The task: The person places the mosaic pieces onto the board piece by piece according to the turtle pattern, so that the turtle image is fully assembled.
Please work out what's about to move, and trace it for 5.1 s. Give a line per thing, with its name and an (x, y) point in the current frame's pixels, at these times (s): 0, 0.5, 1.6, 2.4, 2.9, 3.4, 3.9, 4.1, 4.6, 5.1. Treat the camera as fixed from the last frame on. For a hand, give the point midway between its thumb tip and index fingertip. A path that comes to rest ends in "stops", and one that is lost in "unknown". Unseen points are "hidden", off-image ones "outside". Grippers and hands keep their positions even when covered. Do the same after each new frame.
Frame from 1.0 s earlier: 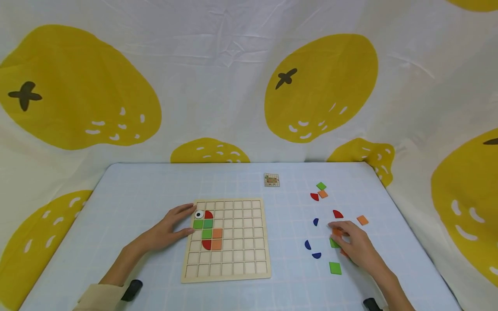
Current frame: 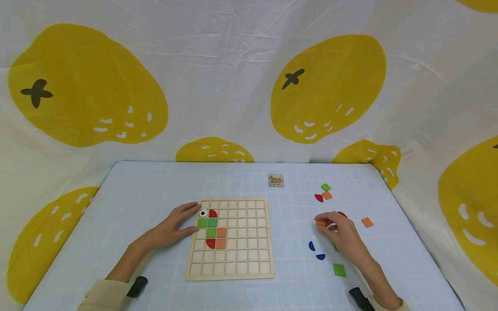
orange square tile: (321, 224) (300, 220) (253, 222) (234, 232) stops
right hand: (317, 225) (296, 221) (251, 224) (233, 233) (231, 234) (244, 231) (263, 232) (273, 232) (296, 233) (317, 238)

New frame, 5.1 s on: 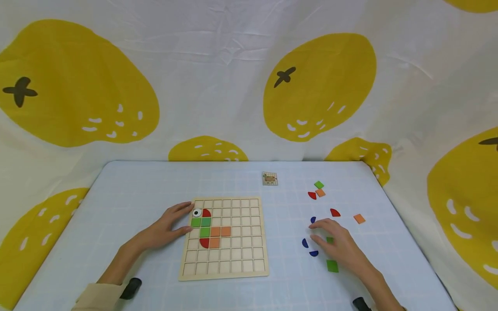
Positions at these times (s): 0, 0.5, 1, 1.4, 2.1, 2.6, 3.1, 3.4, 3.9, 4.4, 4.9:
green square tile: (330, 240) (331, 241) (329, 240) (315, 231) (284, 221) (261, 221) (244, 227) (234, 233) (226, 241) stops
right hand: (310, 235) (325, 244) (323, 243) (313, 236) (283, 224) (261, 224) (242, 229) (233, 235) (225, 242) (224, 242) (233, 243)

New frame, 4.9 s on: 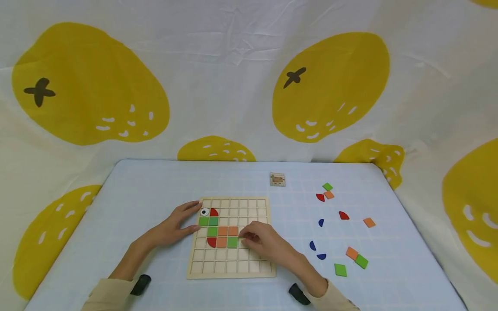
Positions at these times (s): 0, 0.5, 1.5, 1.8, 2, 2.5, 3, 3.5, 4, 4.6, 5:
green square tile: (340, 270) (340, 270) (340, 270) (340, 270) (340, 270) (340, 270) (341, 268) (336, 260) (329, 251) (307, 238) (291, 231)
right hand: (240, 243) (259, 238) (300, 244) (311, 248) (318, 252) (331, 267) (334, 272) (328, 265) (322, 253) (304, 241) (290, 234)

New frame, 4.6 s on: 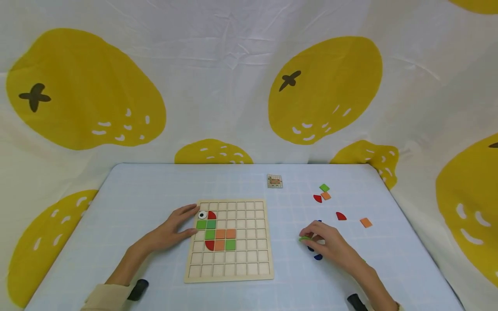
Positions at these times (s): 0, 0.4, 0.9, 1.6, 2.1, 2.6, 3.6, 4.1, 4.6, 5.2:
green square tile: (304, 239) (288, 233) (269, 230) (248, 230) (241, 233) stops
right hand: (302, 242) (287, 236) (267, 234) (247, 232) (241, 233) (240, 235) (267, 231) (291, 231) (309, 236) (330, 249)

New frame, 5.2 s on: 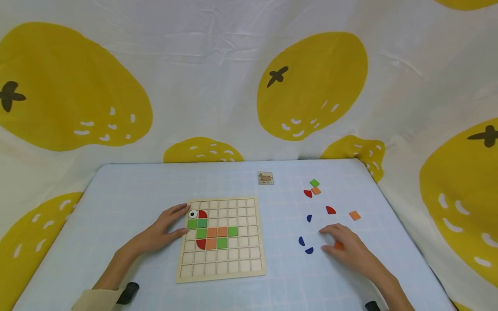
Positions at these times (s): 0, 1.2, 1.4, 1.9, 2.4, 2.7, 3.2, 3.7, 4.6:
orange square tile: (338, 246) (326, 240) (318, 236) (295, 226) (274, 223) (262, 226) (243, 234) (234, 240) (233, 243)
right hand: (321, 243) (319, 242) (313, 239) (293, 230) (273, 226) (260, 228) (242, 235) (233, 242) (239, 236)

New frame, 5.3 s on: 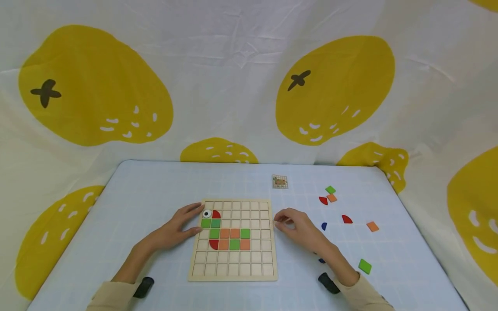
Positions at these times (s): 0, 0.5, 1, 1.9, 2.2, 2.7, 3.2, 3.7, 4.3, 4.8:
orange square tile: (331, 198) (331, 198) (332, 198) (333, 198) (332, 199) (330, 204) (316, 209) (301, 212) (280, 217) (263, 225)
right hand: (274, 226) (295, 215) (314, 205) (328, 200) (330, 200) (328, 204) (316, 209) (301, 213) (281, 219) (263, 227)

